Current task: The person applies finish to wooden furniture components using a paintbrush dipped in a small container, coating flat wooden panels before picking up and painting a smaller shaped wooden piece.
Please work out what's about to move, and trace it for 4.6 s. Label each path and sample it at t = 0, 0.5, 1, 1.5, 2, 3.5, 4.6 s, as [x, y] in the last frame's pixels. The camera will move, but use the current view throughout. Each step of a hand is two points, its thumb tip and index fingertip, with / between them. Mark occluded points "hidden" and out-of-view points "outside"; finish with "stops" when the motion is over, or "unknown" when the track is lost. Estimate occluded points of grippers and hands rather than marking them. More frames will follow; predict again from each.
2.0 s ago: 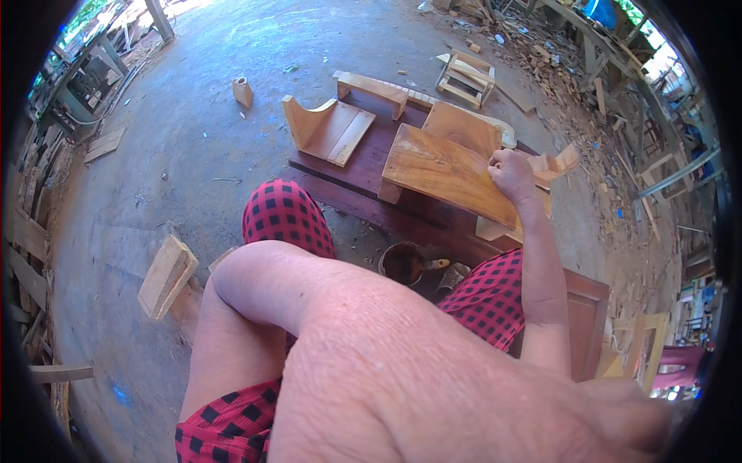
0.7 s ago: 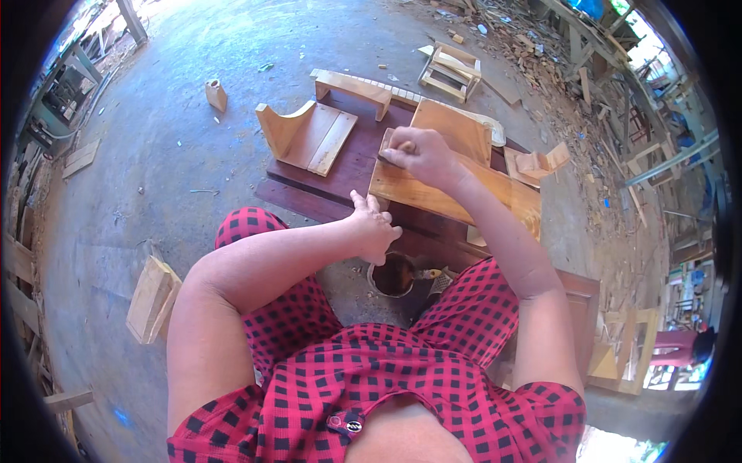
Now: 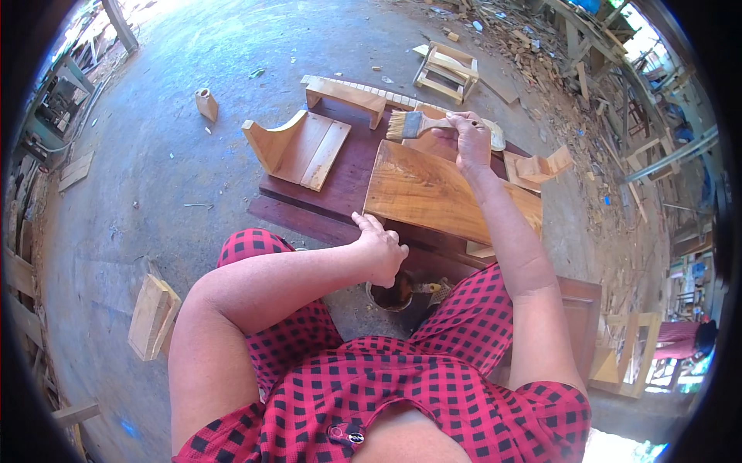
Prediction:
wooden-handled paintbrush: [429, 124] [421, 147] [440, 144] [414, 154] [402, 185] [533, 185] [469, 212]
left hand: [387, 284]/[397, 247] [384, 285]/[396, 250] [384, 292]/[397, 259] [382, 290]/[398, 259] [379, 292]/[396, 262] [375, 281]/[390, 245] [372, 291]/[388, 256]
right hand: [450, 115]/[451, 118] [439, 137]/[438, 138] [460, 133]/[458, 134] [434, 142]/[431, 141] [424, 164]/[420, 165] [539, 172]/[539, 176] [484, 192]/[483, 192]

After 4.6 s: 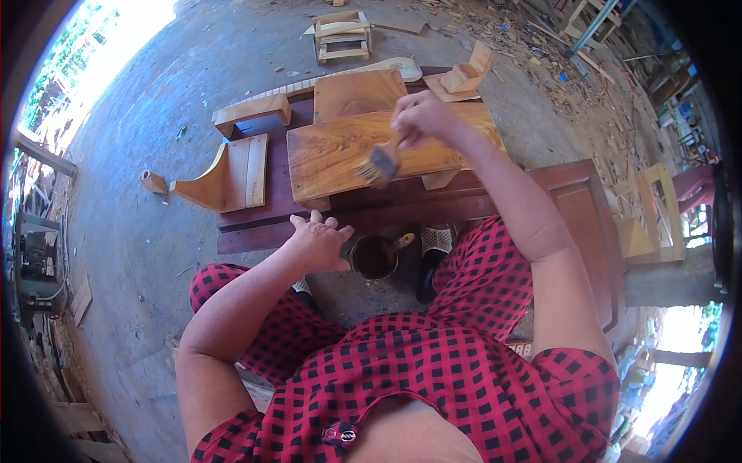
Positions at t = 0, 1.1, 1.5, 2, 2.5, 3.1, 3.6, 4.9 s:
wooden-handled paintbrush: [392, 150] [478, 154] [409, 153] [449, 97] [288, 138] [410, 112] [421, 134] [442, 131]
left hand: [345, 270]/[347, 230] [359, 263]/[366, 221] [358, 266]/[365, 225] [355, 265]/[363, 222] [352, 268]/[357, 225] stops
right hand: [395, 124]/[396, 125] [480, 140]/[476, 139] [419, 139]/[416, 137] [451, 83]/[451, 86] [286, 134]/[288, 134] [419, 91]/[419, 95] [407, 120]/[409, 117] [435, 112]/[440, 117]

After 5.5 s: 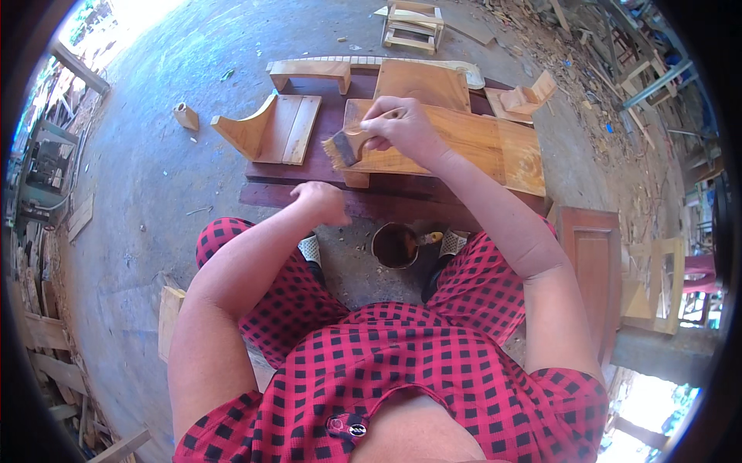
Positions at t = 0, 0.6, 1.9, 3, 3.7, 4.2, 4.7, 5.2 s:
wooden-handled paintbrush: [362, 137] [514, 108] [502, 121] [517, 121] [457, 120] [327, 154] [450, 104] [477, 132]
small varnished wooden bench: [425, 142] [421, 140] [416, 142] [409, 145] stops
left hand: [347, 227]/[332, 197] [370, 179]/[358, 156] [364, 175]/[357, 164] [332, 209]/[310, 190] [341, 233]/[332, 208] [385, 279]/[391, 258] [397, 272]/[410, 248] [418, 255]/[421, 225]
right hand: [366, 123]/[366, 128] [515, 94]/[518, 95] [507, 100]/[507, 106] [522, 118]/[523, 120] [453, 123]/[458, 123] [333, 162]/[333, 151] [465, 84]/[465, 87] [474, 106]/[481, 113]

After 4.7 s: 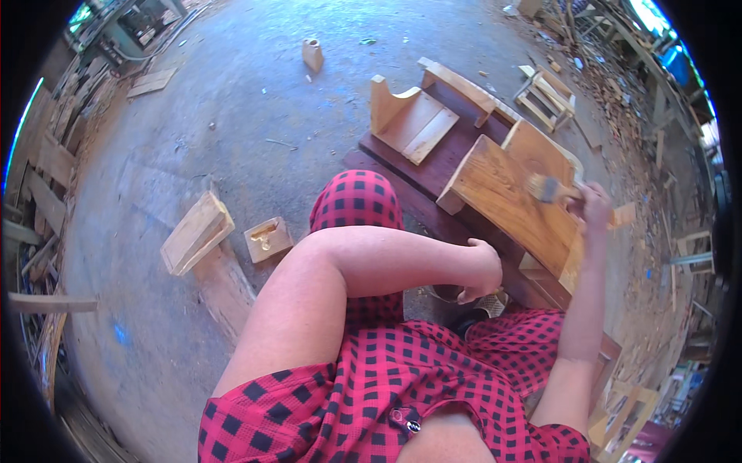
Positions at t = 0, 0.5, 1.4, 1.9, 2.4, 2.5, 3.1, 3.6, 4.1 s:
wooden-handled paintbrush: [561, 191] [573, 227] [613, 242] [633, 224] [604, 196] [588, 180] [554, 182] [565, 187] [562, 189]
left hand: [455, 302]/[471, 288] [473, 297]/[485, 273] [440, 207]/[431, 165] [450, 203]/[445, 182] [426, 199]/[419, 177] [417, 168]/[422, 150] [242, 312]/[227, 294] [309, 284]/[277, 255] [317, 269]/[293, 239]
right hand: [581, 183]/[579, 185] [582, 206]/[584, 214] [626, 227]/[625, 236] [634, 208]/[628, 215] [609, 186]/[605, 193] [585, 183]/[586, 183] [553, 187]/[552, 183] [562, 189]/[563, 182] [563, 204]/[563, 199]

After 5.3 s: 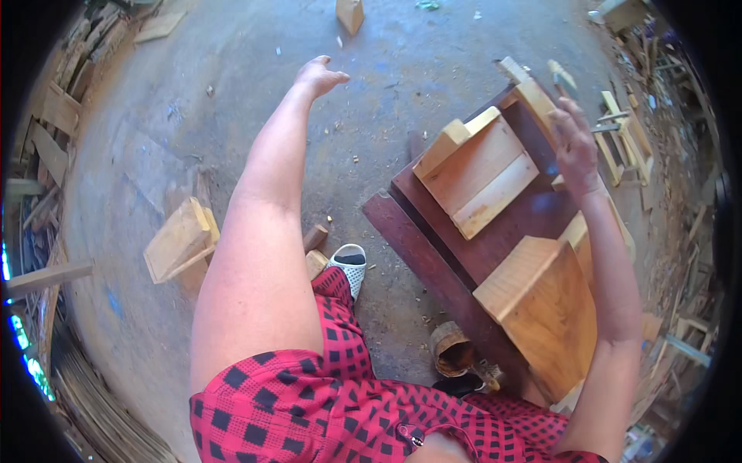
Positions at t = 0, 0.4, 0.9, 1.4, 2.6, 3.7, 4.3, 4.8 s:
wooden-handled paintbrush: [563, 93] [546, 79] [543, 79] [544, 82] [663, 170] [465, 340] [455, 336] [483, 369]
small teardrop-shaped wooden block: [349, 15] [349, 15] [349, 4] [332, 20] [315, 174] [331, 188] [366, 233] [430, 284]
left hand: [339, 82]/[322, 60] [355, 49]/[337, 33] [363, 20]/outside [334, 20]/[319, 11] [301, 173]/[294, 160] [243, 222]/[327, 198] [291, 224]/[383, 228] [403, 244]/[415, 218]
right hand: [558, 127]/[555, 116] [545, 98]/[541, 87] [544, 103]/[540, 91] [543, 103]/[540, 92] [654, 167]/[652, 164] [464, 335]/[464, 332] [454, 329]/[456, 331] [495, 360]/[489, 363]

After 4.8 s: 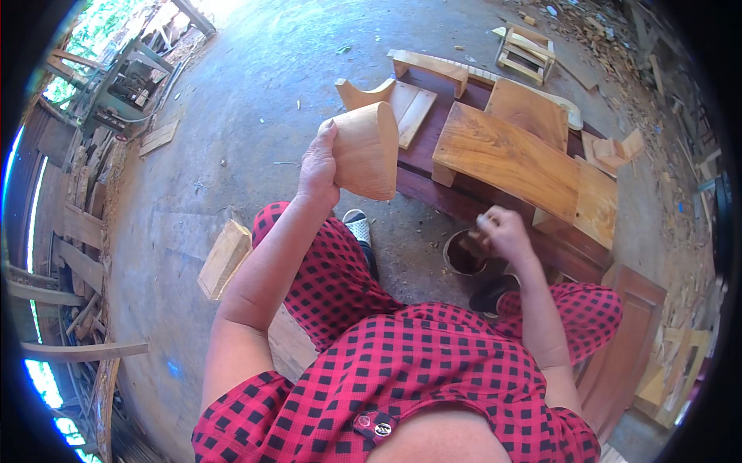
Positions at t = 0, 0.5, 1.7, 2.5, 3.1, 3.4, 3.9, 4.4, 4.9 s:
wooden-handled paintbrush: [479, 236] [494, 160] [521, 121] [463, 160] [467, 143] [481, 126] [480, 143] [474, 150] [490, 140]
small teardrop-shaped wooden block: [363, 150] [418, 158] [405, 154] [391, 143] [400, 157] [402, 156] [396, 146] [402, 151] [405, 150]
left hand: [327, 124]/[339, 124] [394, 128]/[420, 136] [375, 127]/[402, 134] [360, 125]/[388, 125] [377, 131]/[401, 132] [376, 124]/[401, 129] [367, 120]/[392, 123] [374, 124]/[399, 129] [375, 122]/[395, 128]
right hand: [480, 219]/[483, 230] [560, 135]/[541, 142] [560, 117]/[546, 118] [522, 137]/[505, 142] [510, 150]/[493, 148] [533, 118]/[520, 124] [509, 151]/[497, 150] [530, 127]/[516, 134] [517, 147]/[509, 145]

